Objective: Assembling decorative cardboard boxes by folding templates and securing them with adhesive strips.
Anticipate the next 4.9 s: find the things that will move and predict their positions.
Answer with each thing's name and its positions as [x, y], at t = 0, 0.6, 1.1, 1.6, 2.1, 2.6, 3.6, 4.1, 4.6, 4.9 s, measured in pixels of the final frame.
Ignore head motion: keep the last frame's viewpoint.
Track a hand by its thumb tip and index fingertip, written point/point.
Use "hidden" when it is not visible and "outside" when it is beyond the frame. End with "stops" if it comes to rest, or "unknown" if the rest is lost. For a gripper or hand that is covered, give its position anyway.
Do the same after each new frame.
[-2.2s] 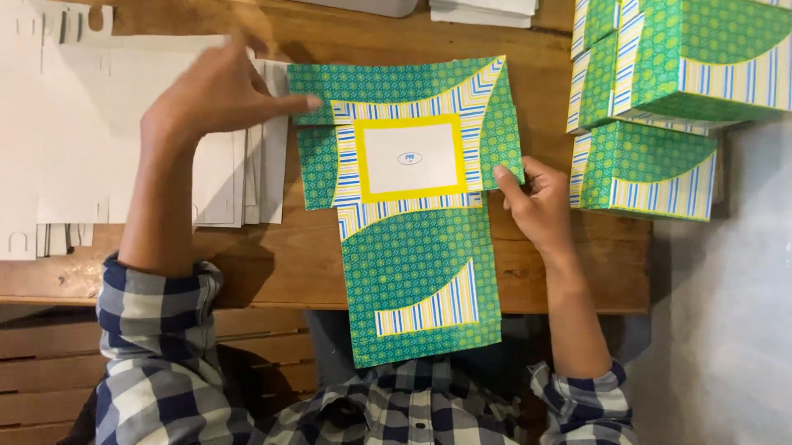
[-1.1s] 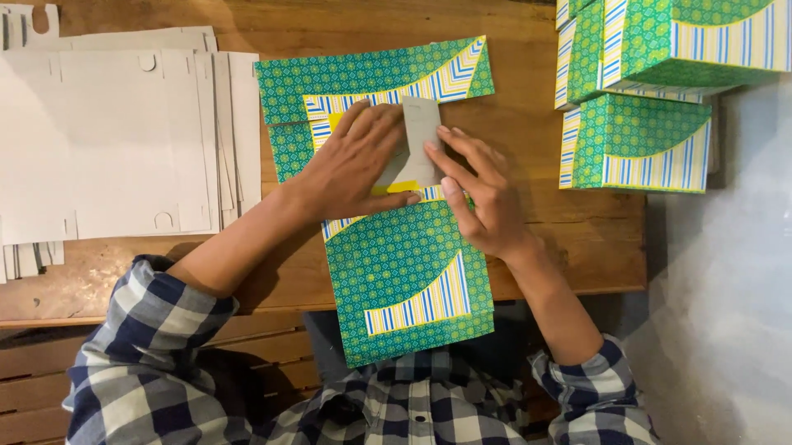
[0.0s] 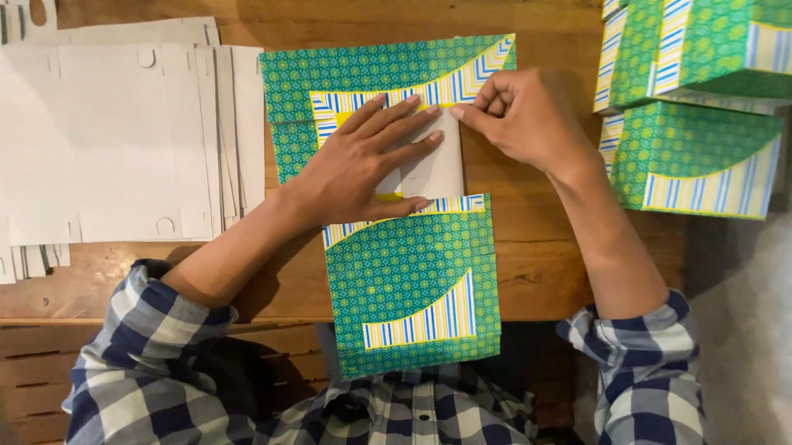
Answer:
left hand: [429, 207]/[444, 134] [425, 215]/[441, 139] [426, 211]/[440, 136] [423, 209]/[439, 136] [424, 211]/[440, 136] [423, 210]/[438, 136] [422, 211]/[440, 136] [421, 210]/[438, 137] [385, 115]/[379, 55] [345, 106]/[307, 47]
right hand: [451, 107]/[480, 124] [454, 160]/[473, 139] [457, 202]/[468, 140] [455, 167]/[474, 126] [452, 149]/[474, 118] [451, 116]/[472, 105] [451, 156]/[468, 102] [450, 105]/[473, 104] [442, 160]/[415, 124] [442, 158]/[417, 135]

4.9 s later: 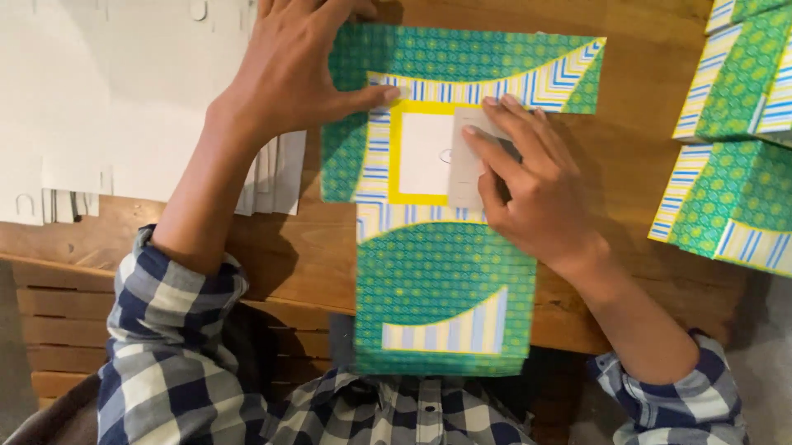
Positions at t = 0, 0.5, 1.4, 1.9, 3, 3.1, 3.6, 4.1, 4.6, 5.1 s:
green patterned cardboard box template: [445, 210] [454, 212] [455, 209] [455, 207] [460, 214] stops
left hand: [395, 89]/[367, 20] [379, 92]/[387, 66] [358, 166]/[358, 74] [361, 130]/[350, 54] [415, 179]/[431, 150] [419, 181]/[431, 156] [427, 182]/[430, 149] [418, 114]/[414, 83] [414, 134]/[413, 90] [421, 154]/[420, 85]
right hand: [489, 160]/[467, 132] [457, 160]/[486, 130] [456, 155]/[481, 110] [433, 173]/[420, 123] [427, 221]/[484, 92] [420, 235]/[479, 92] [420, 204]/[444, 111] [421, 206]/[443, 114] stops

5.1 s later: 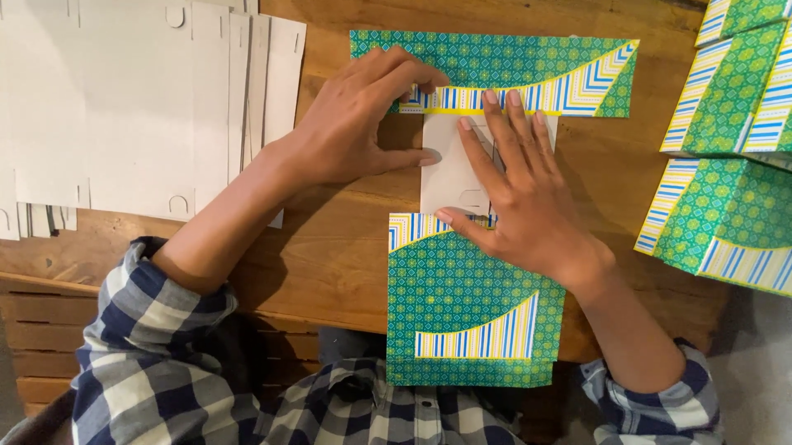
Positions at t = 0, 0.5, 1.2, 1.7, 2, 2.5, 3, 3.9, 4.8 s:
left hand: [438, 158]/[439, 88] [438, 178]/[447, 85] [441, 199]/[453, 84] [447, 213]/[455, 84] [447, 212]/[455, 84] [423, 111]/[441, 77] [428, 111]/[441, 81] [432, 180]/[452, 83] [431, 110]/[451, 72]

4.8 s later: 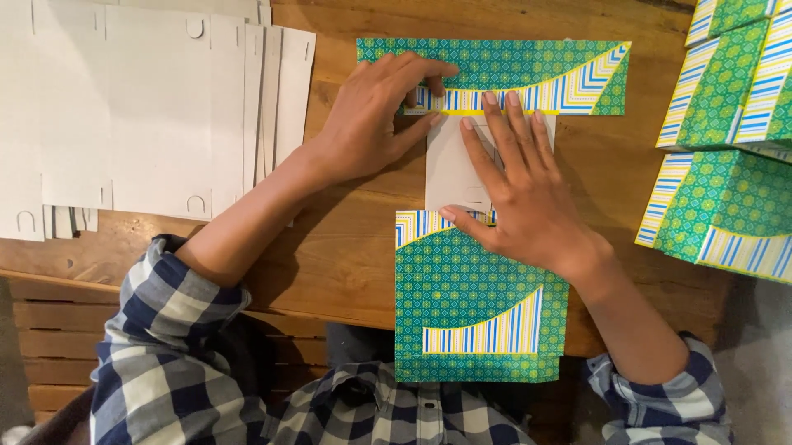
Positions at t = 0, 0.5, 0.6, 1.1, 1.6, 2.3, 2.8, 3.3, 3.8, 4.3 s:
green patterned cardboard box template: [484, 215] [483, 215] [484, 215] [483, 216] [483, 217] [479, 215] [477, 215] [479, 214] [476, 212] [482, 238]
left hand: [434, 114]/[453, 77] [434, 142]/[451, 82] [435, 152]/[452, 83] [432, 196]/[457, 80] [441, 215]/[459, 92] [426, 116]/[448, 88] [431, 170]/[449, 97] [446, 185]/[437, 109] [385, 158]/[400, 98] [364, 180]/[322, 125]
right hand: [441, 212]/[462, 119] [441, 212]/[461, 119] [439, 212]/[462, 119] [441, 212]/[461, 119] [439, 211]/[460, 121] [436, 209]/[458, 116] [436, 209]/[456, 115] [496, 146]/[498, 95] [571, 130]/[569, 69] [607, 143]/[666, 38]

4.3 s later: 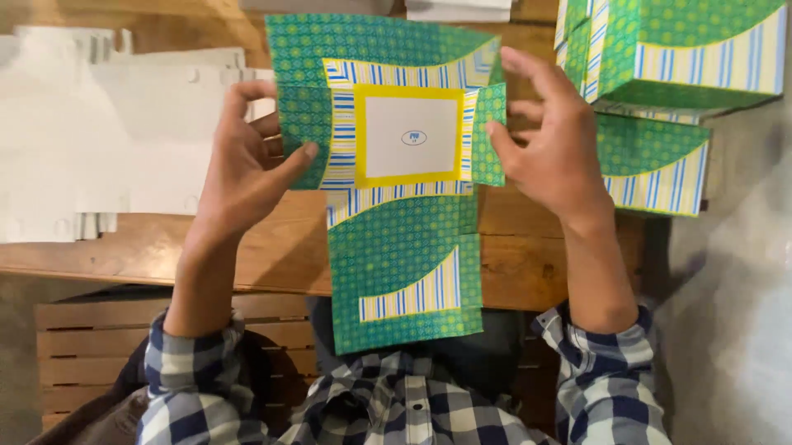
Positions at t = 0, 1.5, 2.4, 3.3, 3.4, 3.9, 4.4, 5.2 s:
green patterned cardboard box template: [403, 192] [379, 193] [370, 194] [373, 191] [374, 190] [363, 185] [369, 184] [375, 187]
left hand: [315, 144]/[285, 104] [426, 275]/[425, 237] [407, 306]/[392, 234] [348, 265]/[297, 223] [337, 269]/[248, 228] [342, 272]/[261, 231] [386, 283]/[355, 235] [325, 206]/[306, 179]
right hand: [489, 125]/[504, 52] [505, 255]/[511, 216] [413, 262]/[403, 244] [426, 207]/[415, 184] [440, 211]/[406, 207] [398, 218]/[392, 221] [401, 219]/[383, 205] [396, 221]/[361, 211]

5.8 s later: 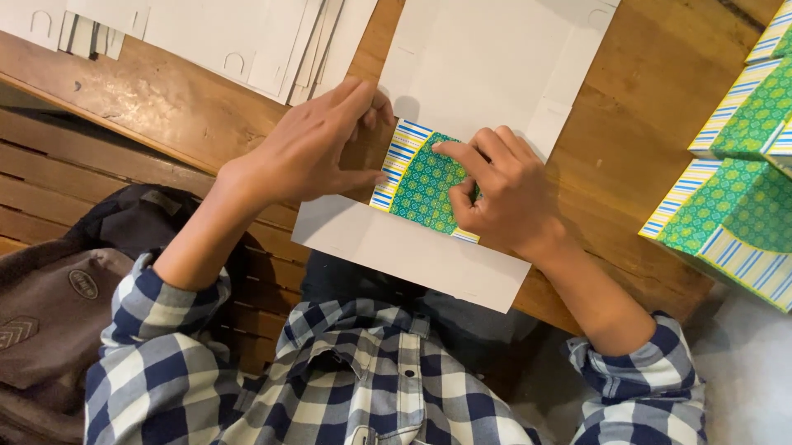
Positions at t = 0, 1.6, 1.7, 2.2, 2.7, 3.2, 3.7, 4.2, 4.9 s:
green patterned cardboard box template: [462, 126] [494, 156] [481, 155] [481, 174] [443, 123] [442, 88] [455, 82] [454, 75] [438, 89]
right hand: [476, 177]/[441, 151] [511, 174]/[506, 179] [521, 174]/[516, 181] [506, 183]/[499, 186] [477, 192]/[463, 187] [464, 198]/[457, 188] [471, 178]/[511, 118] [585, 123]/[654, 79] [602, 112]/[629, 85]

